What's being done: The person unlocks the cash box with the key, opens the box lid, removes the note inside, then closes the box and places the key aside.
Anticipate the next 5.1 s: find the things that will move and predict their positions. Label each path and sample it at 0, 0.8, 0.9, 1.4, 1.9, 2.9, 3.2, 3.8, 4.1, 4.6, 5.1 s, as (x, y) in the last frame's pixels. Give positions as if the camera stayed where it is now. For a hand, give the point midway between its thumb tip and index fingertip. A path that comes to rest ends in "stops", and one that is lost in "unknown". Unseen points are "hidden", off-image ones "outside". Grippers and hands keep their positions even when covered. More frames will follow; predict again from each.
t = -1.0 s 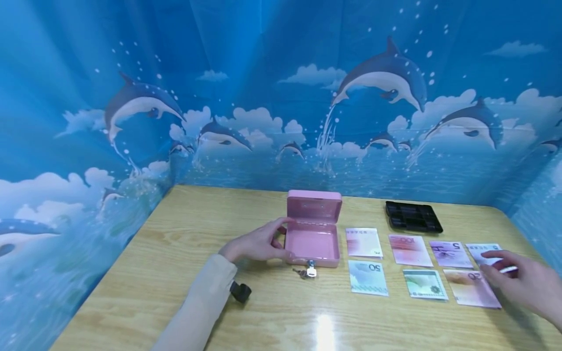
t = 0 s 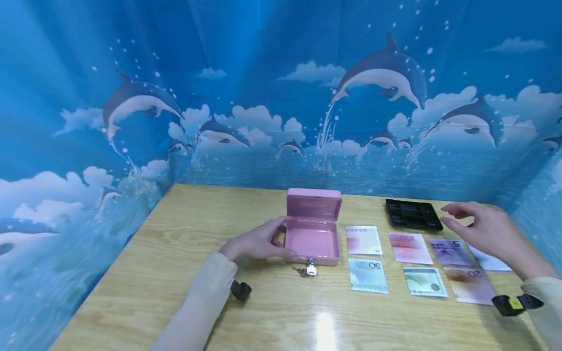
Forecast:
black plastic coin tray: (414, 214) (413, 214) (413, 214) (413, 214) (414, 214) (408, 219) (402, 222) (388, 233) (380, 238) (366, 241) (352, 240)
right hand: (441, 215) (418, 217) (417, 217) (415, 219) (416, 219) (413, 226) (406, 230) (390, 241) (383, 246) (370, 248) (355, 248)

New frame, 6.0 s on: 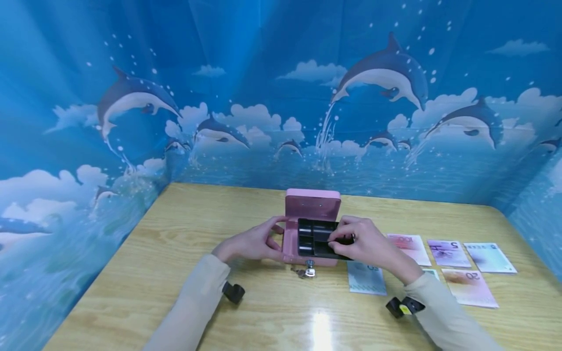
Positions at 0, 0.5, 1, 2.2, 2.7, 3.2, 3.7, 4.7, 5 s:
black plastic coin tray: (326, 239) (312, 236) (311, 238) (313, 243) stops
left hand: (289, 237) (289, 237) (288, 237) (280, 194) (286, 190) (288, 195) (287, 202) (286, 220) (286, 227)
right hand: (329, 246) (317, 244) (314, 244) (342, 205) (339, 192) (337, 196) (337, 203) (337, 224) (335, 232)

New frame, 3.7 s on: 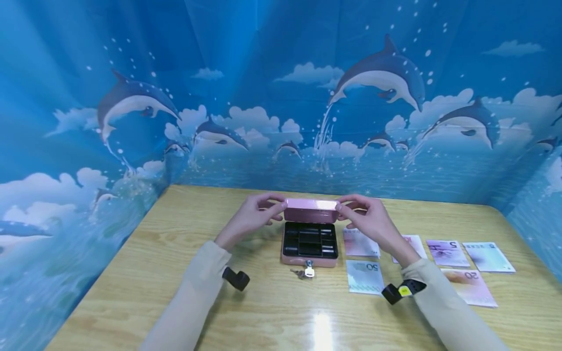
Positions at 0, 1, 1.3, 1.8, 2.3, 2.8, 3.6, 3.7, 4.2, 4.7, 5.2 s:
left hand: (286, 203) (286, 221) (285, 228) (285, 234) (285, 241) (285, 246) (288, 237) stops
right hand: (336, 204) (335, 225) (334, 232) (334, 240) (334, 247) (333, 254) (331, 257) (330, 261) (313, 278) (308, 276) (305, 278)

